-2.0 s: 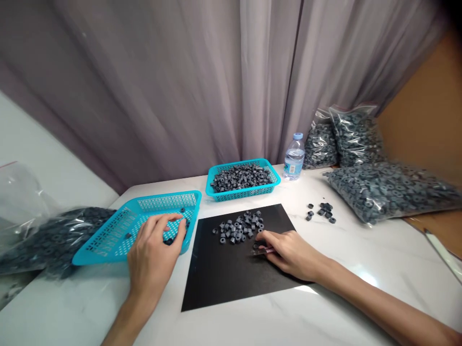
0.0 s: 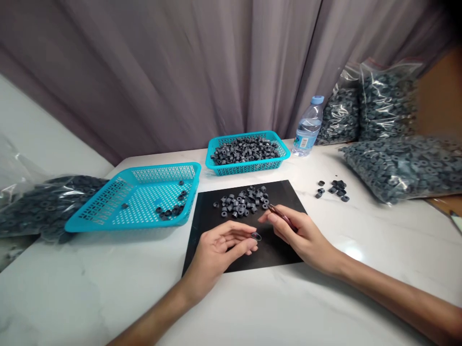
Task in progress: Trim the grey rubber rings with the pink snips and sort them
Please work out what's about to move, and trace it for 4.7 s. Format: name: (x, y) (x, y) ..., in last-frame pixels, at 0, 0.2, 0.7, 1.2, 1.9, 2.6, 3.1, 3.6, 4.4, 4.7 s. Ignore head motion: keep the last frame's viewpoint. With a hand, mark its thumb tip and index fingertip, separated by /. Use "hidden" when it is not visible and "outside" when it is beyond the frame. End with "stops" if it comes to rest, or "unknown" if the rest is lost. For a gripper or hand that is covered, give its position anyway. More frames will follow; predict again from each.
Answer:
pink snips: (280, 214) (281, 214) (279, 214) (277, 223) (278, 229) stops
left hand: (255, 243)/(255, 233) (256, 239)/(257, 238) (255, 231)/(259, 246) (256, 233)/(257, 243) (258, 238)/(260, 241) (251, 229)/(261, 242) (253, 228)/(262, 240) (253, 228)/(261, 239) (263, 241)/(255, 241) (266, 249)/(258, 248)
right hand: (271, 217)/(262, 225) (271, 215)/(264, 224) (269, 216)/(265, 226) (267, 226)/(266, 236) (263, 238)/(260, 233) (264, 242)/(263, 238) (265, 238)/(265, 237) (266, 234)/(267, 235) (265, 237)/(267, 242) (265, 240)/(265, 241)

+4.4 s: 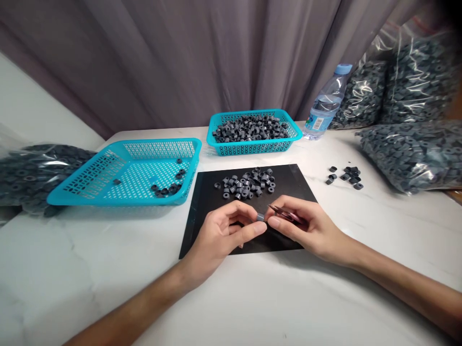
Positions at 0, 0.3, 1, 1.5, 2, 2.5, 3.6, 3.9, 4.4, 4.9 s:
pink snips: (286, 214) (286, 213) (284, 208) (273, 220) (273, 223) (272, 222) (271, 222) (271, 221) (275, 216) (273, 223)
grey rubber ring: (261, 218) (264, 224) (264, 224) (261, 227) stops
left hand: (268, 224)/(257, 224) (271, 233)/(260, 231) (267, 228)/(263, 227) (261, 227)/(259, 229) stops
right hand: (270, 220)/(270, 225) (270, 223)/(268, 224) (277, 213)/(269, 223) (279, 227)/(262, 219) (280, 227)/(262, 217) (280, 228)/(263, 215) (280, 229)/(263, 217) (281, 227)/(264, 217) (284, 221)/(265, 215) (282, 229)/(264, 218)

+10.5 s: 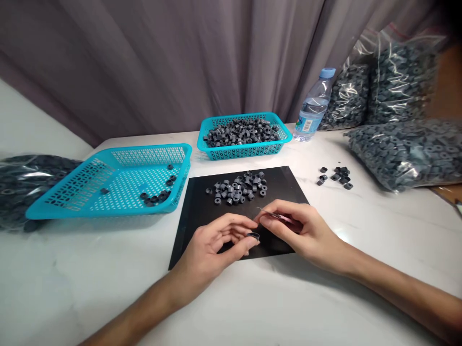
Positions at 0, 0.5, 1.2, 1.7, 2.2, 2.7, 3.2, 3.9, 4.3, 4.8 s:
pink snips: (278, 217) (272, 220) (278, 207) (277, 223) (277, 226) (279, 221) (283, 223) (281, 219) (269, 214) (260, 220)
grey rubber ring: (255, 236) (255, 241) (256, 246) (257, 246) (257, 248) (257, 245) (255, 238) (254, 234) (246, 226) (244, 221)
left hand: (255, 242)/(257, 230) (258, 248)/(254, 226) (251, 253)/(253, 229) (246, 257)/(259, 251) (246, 260)/(261, 243) (248, 255)/(265, 240) (245, 247)/(261, 231) (249, 243)/(254, 233) (248, 236)/(245, 224) (250, 228)/(242, 219)
right hand: (263, 221)/(260, 228) (254, 243)/(261, 237) (259, 227)/(264, 221) (266, 259)/(266, 246) (265, 256)/(266, 248) (265, 253)/(264, 241) (265, 247)/(264, 242) (262, 234)/(265, 241) (273, 212)/(262, 234) (266, 226)/(256, 228)

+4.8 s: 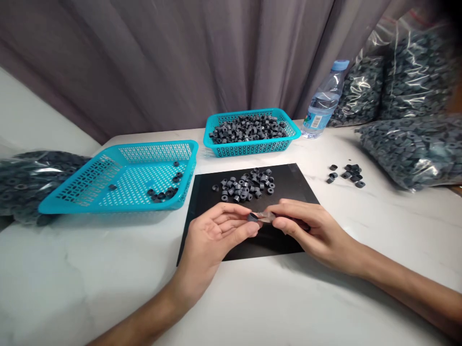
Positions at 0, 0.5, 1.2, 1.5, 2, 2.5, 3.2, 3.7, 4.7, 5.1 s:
pink snips: (269, 217) (267, 220) (266, 221) (266, 222) (266, 221) (274, 212) (266, 221) (274, 212) (285, 210) (281, 220)
grey rubber ring: (253, 217) (252, 221) (253, 222) (253, 223) (252, 222) (254, 222) (253, 223) (256, 222) (258, 222) (259, 226)
left hand: (260, 225)/(250, 215) (262, 230)/(248, 221) (265, 231)/(251, 222) (263, 234)/(250, 223) (264, 232)/(250, 223) (264, 232)/(250, 222) (263, 232)/(250, 223) (264, 230)/(251, 221) (262, 232)/(257, 218) (259, 231)/(258, 223)
right hand: (275, 223)/(264, 224) (278, 225)/(261, 217) (277, 227)/(262, 220) (276, 228)/(261, 222) (277, 228)/(263, 221) (283, 218)/(267, 215) (278, 228)/(264, 218) (284, 219)/(267, 212) (273, 213)/(269, 220) (266, 229)/(267, 233)

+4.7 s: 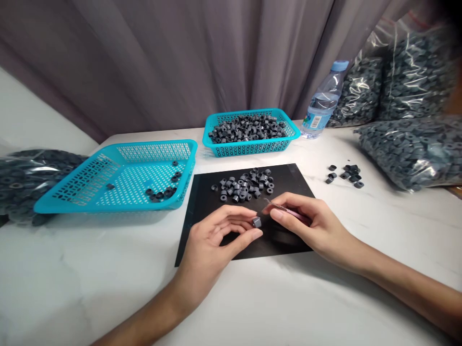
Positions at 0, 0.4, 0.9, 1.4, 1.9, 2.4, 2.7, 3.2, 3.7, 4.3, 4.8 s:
pink snips: (284, 210) (281, 220) (282, 218) (270, 215) (276, 217) (269, 216) (298, 183) (355, 183) (342, 184) (325, 185) (331, 190)
grey rubber ring: (257, 222) (258, 226) (253, 223) (251, 223) (250, 228) hidden hidden hidden hidden (326, 179) hidden
left hand: (261, 232)/(256, 218) (258, 231)/(257, 223) (257, 229)/(254, 221) (252, 230)/(254, 221) (253, 231)/(259, 225) (250, 232)/(249, 230) (242, 228)/(241, 234) (230, 214)/(232, 221) (202, 202)/(211, 180) (201, 193)/(210, 180) (191, 205)/(211, 192)
right hand: (272, 213)/(268, 220) (265, 229)/(266, 233) (265, 224)/(265, 230) (273, 222)/(261, 212) (266, 217)/(264, 224) (249, 227)/(262, 235) (283, 189)/(284, 196) (341, 182)/(341, 184) unknown

